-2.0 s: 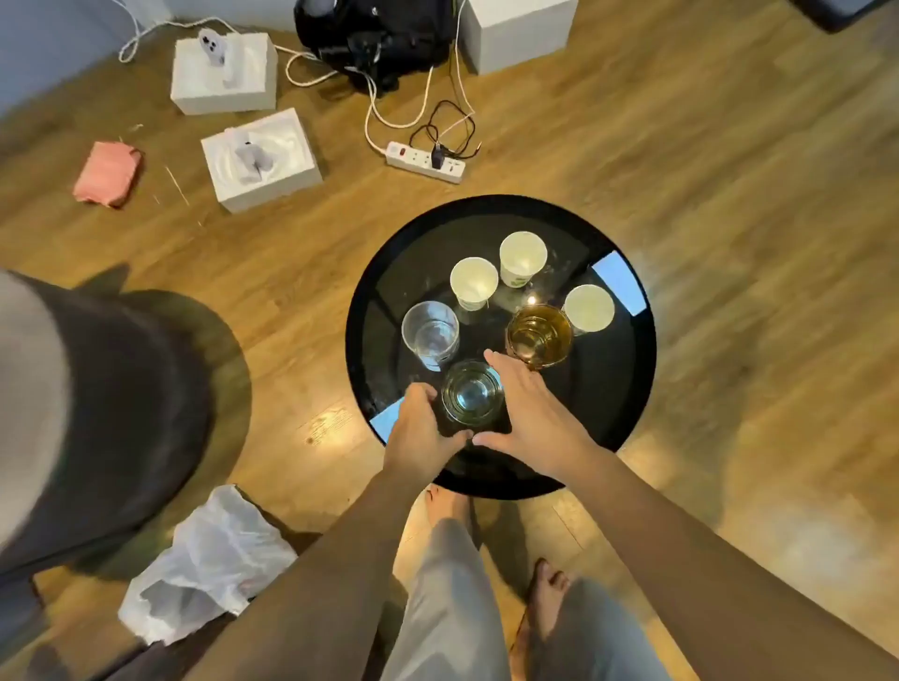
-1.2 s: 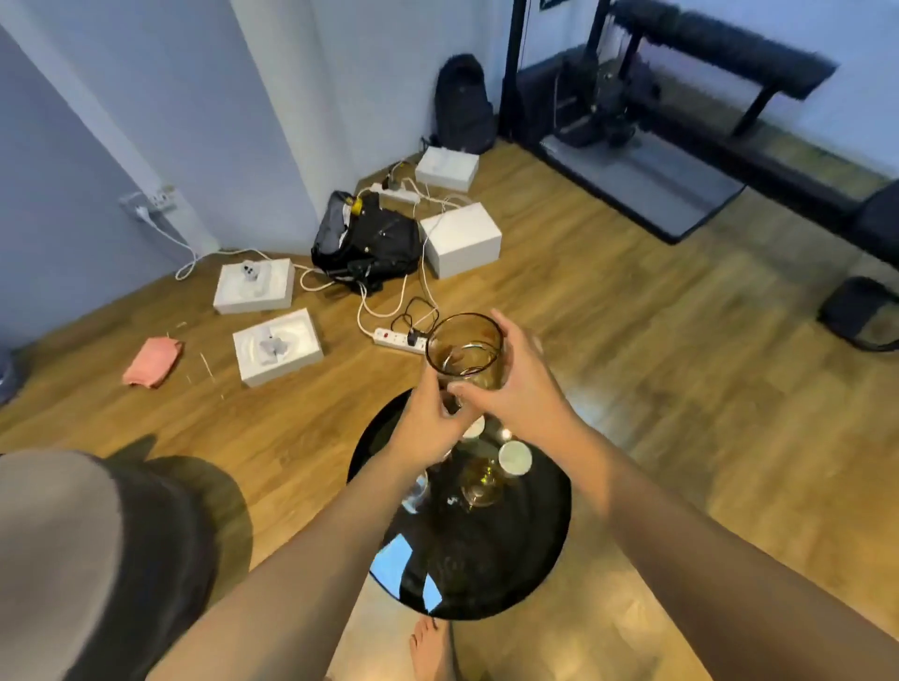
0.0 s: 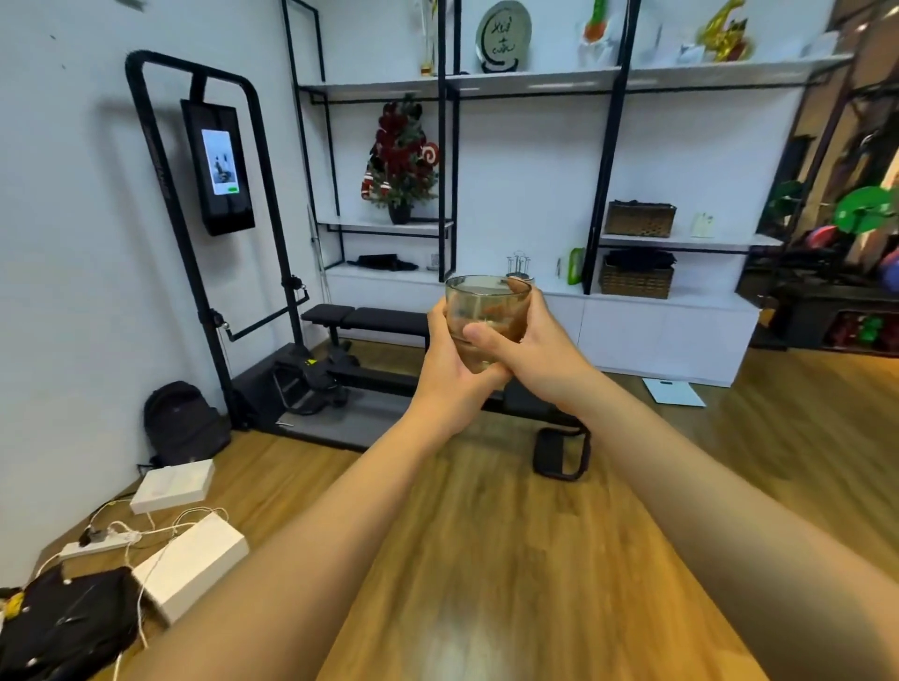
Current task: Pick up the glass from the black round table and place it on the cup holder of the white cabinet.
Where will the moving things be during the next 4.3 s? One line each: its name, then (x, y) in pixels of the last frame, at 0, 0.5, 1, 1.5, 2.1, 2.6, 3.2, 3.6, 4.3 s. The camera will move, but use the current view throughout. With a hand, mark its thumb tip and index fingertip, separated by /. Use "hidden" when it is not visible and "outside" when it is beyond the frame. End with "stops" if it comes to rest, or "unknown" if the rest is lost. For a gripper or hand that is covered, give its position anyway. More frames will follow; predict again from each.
smoky gray glass: (487, 320) (619, 263) (631, 226) (667, 227) (639, 228) (607, 222) (570, 217) (539, 224) (524, 243)
left hand: (513, 360)/(469, 304) (625, 299)/(590, 258) (630, 258)/(611, 233) (659, 251)/(646, 235) (635, 249)/(620, 235) (605, 240)/(592, 229) (565, 235)/(555, 230) (537, 238)/(529, 232) (527, 250)/(521, 248)
right hand: (463, 324)/(497, 282) (596, 275)/(611, 251) (616, 240)/(631, 223) (654, 240)/(660, 223) (629, 241)/(629, 230) (599, 232)/(597, 229) (565, 225)/(569, 229) (536, 233)/(539, 234) (524, 249)/(523, 249)

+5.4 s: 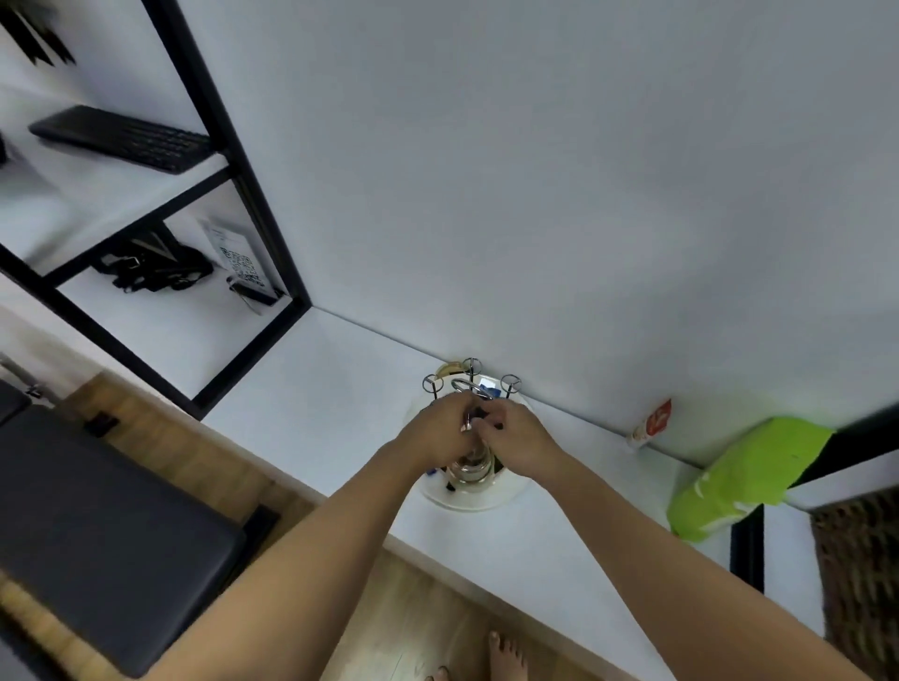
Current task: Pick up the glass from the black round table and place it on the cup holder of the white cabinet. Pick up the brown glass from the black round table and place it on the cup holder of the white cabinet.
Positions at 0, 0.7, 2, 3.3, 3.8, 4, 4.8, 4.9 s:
smoky gray glass: (471, 461) (456, 543) hidden hidden hidden hidden hidden hidden
left hand: (473, 434)/(482, 414) (377, 149)/(386, 42) outside unknown
right hand: (477, 421)/(473, 415) (452, 169)/(464, 106) outside unknown

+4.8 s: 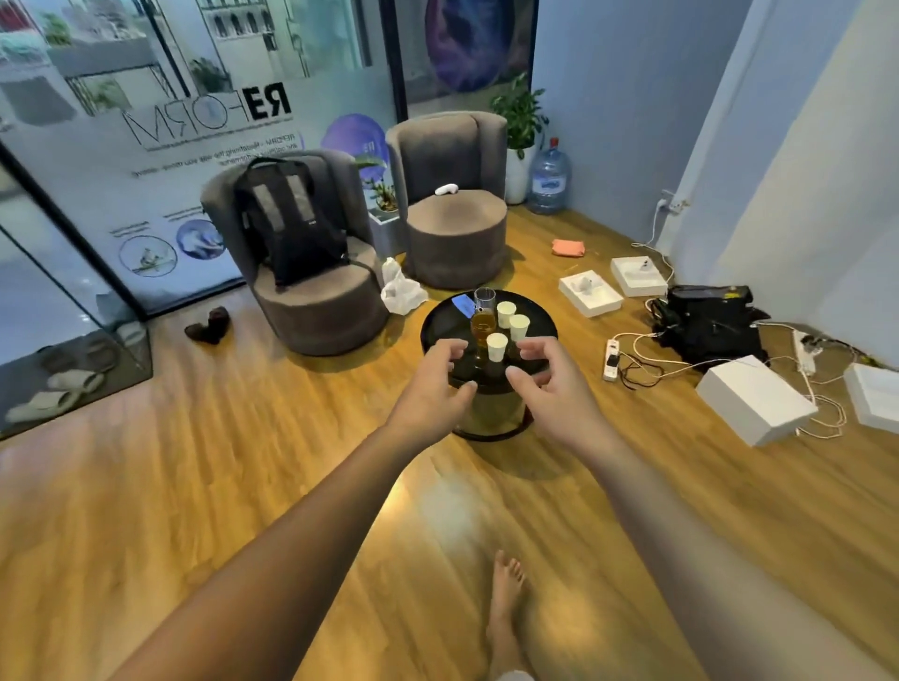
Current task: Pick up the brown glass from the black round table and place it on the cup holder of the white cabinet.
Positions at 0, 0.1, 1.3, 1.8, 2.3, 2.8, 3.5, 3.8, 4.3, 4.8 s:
brown glass: (483, 327) (483, 327) (483, 327) (482, 324) (502, 216) (578, 15) outside outside (807, 33) hidden
left hand: (475, 381)/(467, 342) (477, 347)/(469, 313) (473, 311)/(467, 294) (479, 333)/(478, 320) (509, 233)/(504, 217) (591, 43)/(576, 9) (660, 6)/outside (685, 23)/outside (799, 83)/(820, 10) unknown
right hand: (510, 365)/(518, 340) (509, 334)/(518, 314) (476, 297)/(490, 284) (478, 331)/(490, 309) (491, 218)/(512, 201) (559, 9)/outside outside outside (756, 25)/outside unknown

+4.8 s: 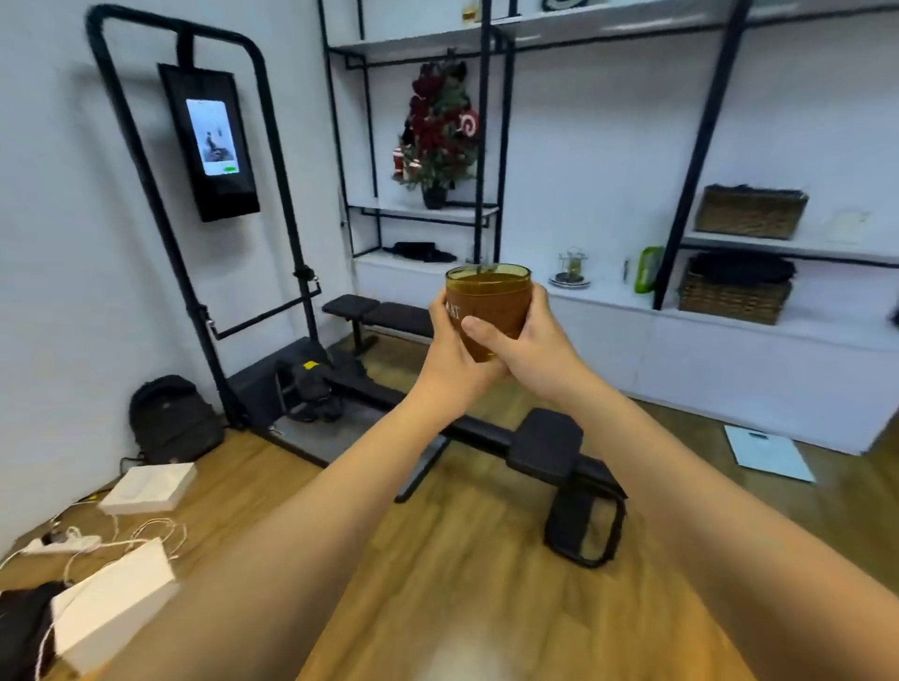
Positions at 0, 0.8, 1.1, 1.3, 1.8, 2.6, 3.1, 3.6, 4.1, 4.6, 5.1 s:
brown glass: (487, 309) (742, 264) (735, 235) (729, 228) (723, 211) (624, 213) (585, 216) (571, 221) (568, 233) (566, 239) (564, 251)
left hand: (519, 354)/(465, 297) (758, 294)/(720, 253) (742, 264)/(719, 225) (737, 253)/(715, 220) (730, 229)/(708, 207) (625, 228)/(612, 217) (588, 219)/(576, 212) (575, 225)/(566, 219) (571, 242)/(565, 237) (569, 247)/(564, 242) (565, 258)/(562, 254)
right hand: (461, 318)/(500, 282) (731, 270)/(751, 252) (723, 240)/(742, 226) (719, 233)/(734, 221) (717, 212)/(722, 205) (622, 214)/(622, 216) (588, 216)/(588, 215) (572, 218)/(570, 223) (568, 232)/(568, 232) (566, 236)/(564, 240) (566, 250)/(566, 252)

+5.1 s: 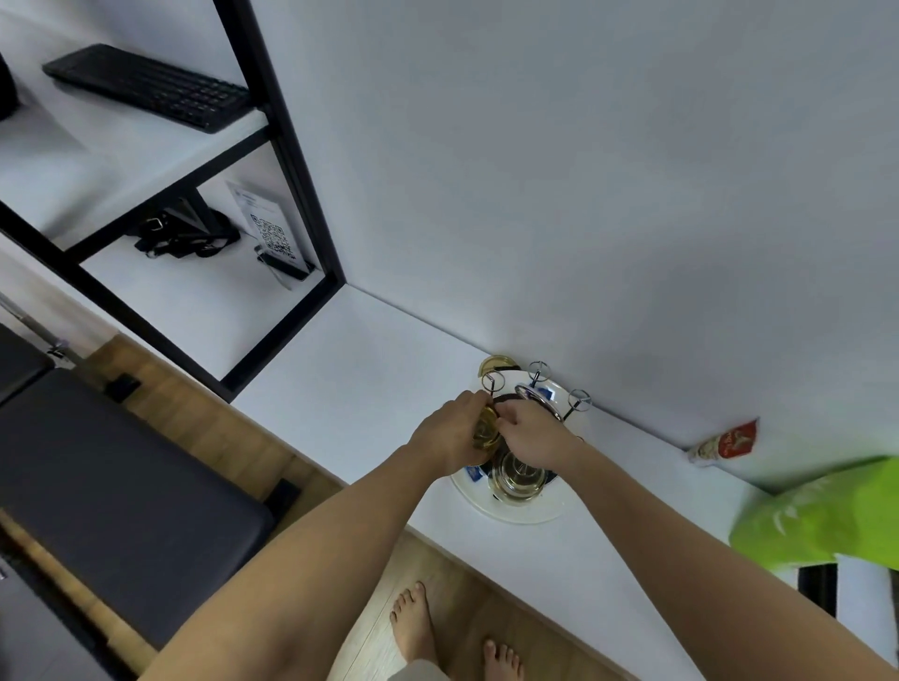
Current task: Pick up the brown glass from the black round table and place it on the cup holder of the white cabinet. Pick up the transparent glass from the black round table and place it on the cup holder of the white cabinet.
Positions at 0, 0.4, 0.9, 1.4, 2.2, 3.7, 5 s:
left hand: (489, 458)/(488, 407) (491, 464)/(491, 409) (476, 318)/(475, 274) (410, 1)/outside unknown
right hand: (502, 420)/(494, 438) (493, 429)/(486, 429) (501, 319)/(489, 300) (540, 34)/outside unknown

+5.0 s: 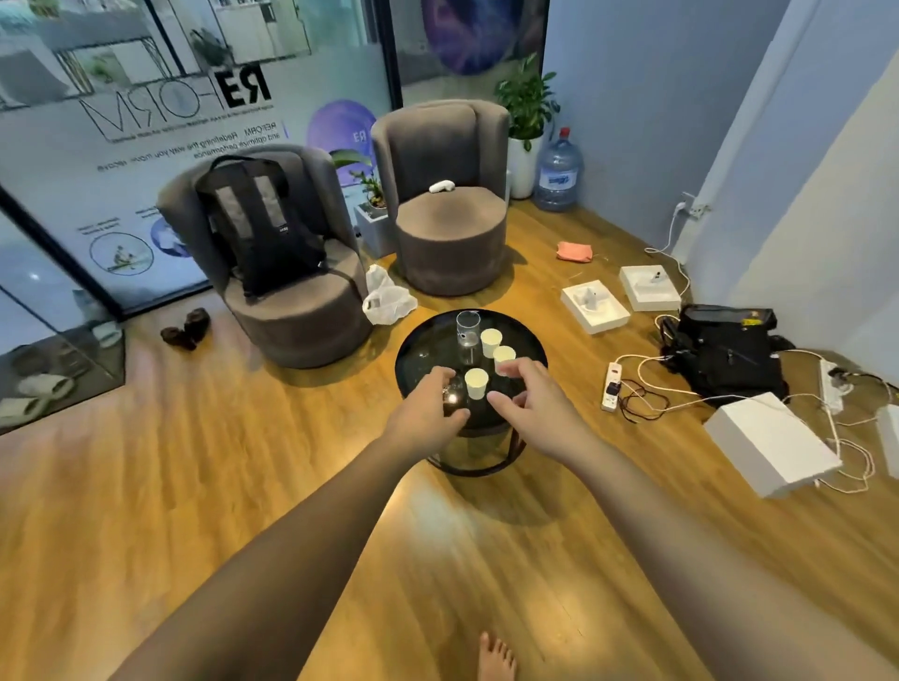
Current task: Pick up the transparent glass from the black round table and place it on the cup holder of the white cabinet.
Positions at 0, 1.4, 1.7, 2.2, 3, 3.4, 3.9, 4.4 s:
clear transparent glass: (468, 330) (468, 330) (469, 328) (485, 254) (588, 69) (704, 67) outside hidden
left hand: (469, 412)/(453, 372) (465, 341)/(456, 319) (471, 337)/(465, 321) (490, 273)/(485, 250) (590, 66)/(592, 62) (699, 121)/(715, 73) outside unknown
right hand: (489, 393)/(497, 365) (471, 330)/(486, 310) (468, 330)/(476, 316) (472, 252)/(491, 245) (565, 73)/(605, 52) (659, 66)/(727, 41) outside unknown

